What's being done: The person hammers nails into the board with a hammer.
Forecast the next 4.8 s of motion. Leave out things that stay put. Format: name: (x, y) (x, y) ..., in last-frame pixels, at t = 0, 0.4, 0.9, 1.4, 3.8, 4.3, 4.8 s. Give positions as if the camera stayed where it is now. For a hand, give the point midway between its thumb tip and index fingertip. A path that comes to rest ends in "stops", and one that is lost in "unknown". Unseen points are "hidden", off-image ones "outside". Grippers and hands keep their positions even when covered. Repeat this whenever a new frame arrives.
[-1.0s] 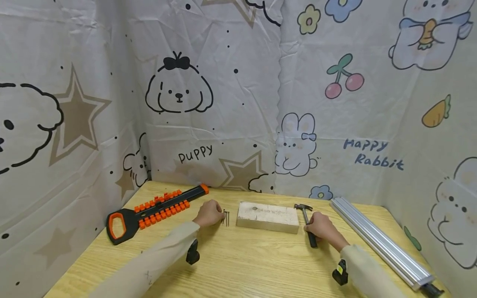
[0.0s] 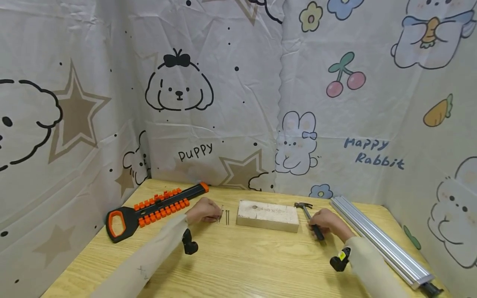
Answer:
claw hammer with black grip: (310, 220) (312, 219) (315, 207) (310, 197) hidden (303, 200) (307, 191)
steel nail: (219, 214) (231, 201) (260, 201) (274, 201) (283, 203) stops
left hand: (222, 212) (236, 201) (268, 200) (281, 200) stops
right hand: (306, 224) (308, 220) (312, 209) (310, 199) unknown

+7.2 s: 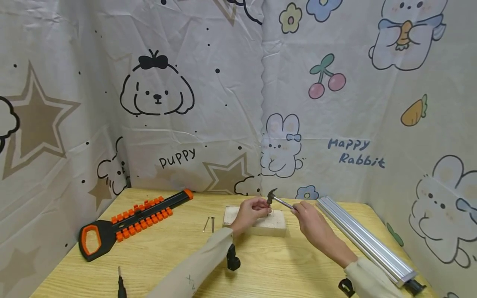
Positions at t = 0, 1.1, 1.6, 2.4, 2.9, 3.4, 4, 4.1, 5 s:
claw hammer with black grip: (288, 205) (298, 206) (301, 212) (300, 210) (299, 208) (295, 203) stops
steel nail: (206, 223) (206, 223) (206, 223) (206, 221) (219, 209) (245, 210) (258, 209) (258, 209) (262, 208)
left hand: (269, 206) (246, 198) (208, 211) (205, 219) (220, 206) (245, 206) (258, 204) (259, 203) (263, 204)
right hand: (291, 205) (293, 206) (298, 214) (297, 211) (292, 209) (294, 206) stops

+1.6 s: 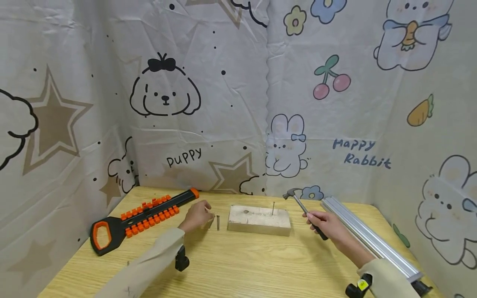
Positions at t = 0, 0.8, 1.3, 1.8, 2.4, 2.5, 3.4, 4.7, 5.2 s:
claw hammer with black grip: (306, 212) (304, 209) (303, 208) (300, 202) (299, 201) (299, 201) (297, 201) (291, 195) (294, 194)
steel nail: (211, 222) (212, 219) (224, 207) (249, 209) (262, 208) (263, 208) (267, 207) stops
left hand: (213, 209) (210, 217) (225, 205) (250, 205) (263, 203) (263, 203) (268, 203) stops
right hand: (302, 214) (302, 211) (296, 208) (298, 205) (297, 202) (297, 202) (297, 202) (291, 198) (293, 198)

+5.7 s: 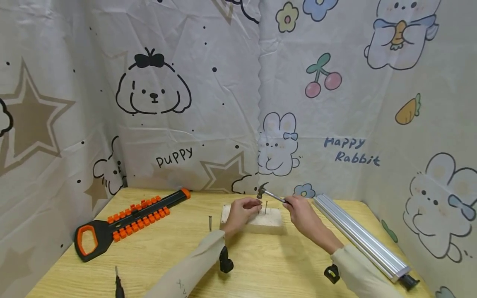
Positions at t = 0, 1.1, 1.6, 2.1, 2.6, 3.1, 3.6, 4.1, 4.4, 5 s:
claw hammer with black grip: (281, 199) (281, 202) (283, 193) (286, 188) (280, 202) (281, 199) (283, 201) (284, 206) (283, 206) (283, 212)
left hand: (261, 204) (260, 204) (260, 204) (260, 205) (260, 206) (260, 205) (257, 203) (223, 202) (211, 216) (208, 221)
right hand: (284, 199) (283, 200) (283, 196) (284, 195) (282, 202) (282, 201) (283, 204) (282, 209) (281, 206) (278, 210)

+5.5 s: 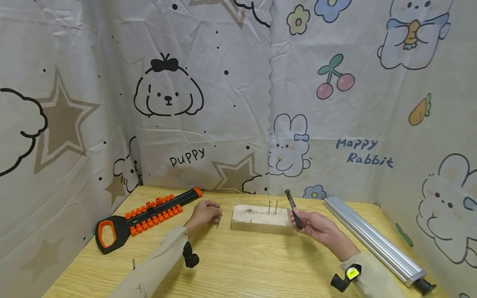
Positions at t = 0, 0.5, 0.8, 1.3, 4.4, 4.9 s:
claw hammer with black grip: (294, 209) (292, 200) (288, 201) (288, 199) (289, 191) (284, 193)
steel nail: (221, 214) (242, 206) (248, 207) (257, 206) (262, 207) (262, 208)
left hand: (222, 208) (243, 202) (249, 203) (259, 201) (262, 204) (262, 205)
right hand: (289, 208) (289, 205) (287, 205) (289, 203) (287, 199) (284, 199)

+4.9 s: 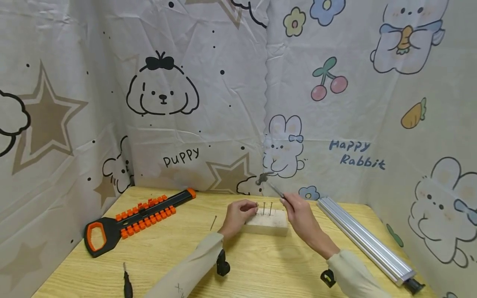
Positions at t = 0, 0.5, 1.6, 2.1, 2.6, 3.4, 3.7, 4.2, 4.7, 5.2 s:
claw hammer with black grip: (279, 193) hidden (279, 205) (284, 203) (288, 206) (288, 208) stops
steel nail: (213, 223) (213, 223) (213, 223) (213, 223) hidden hidden (215, 220) (215, 215) (229, 201) (253, 207)
left hand: (257, 206) (257, 206) (257, 206) (255, 204) (234, 197) (215, 215) (214, 220) (215, 215) (232, 199) (253, 202)

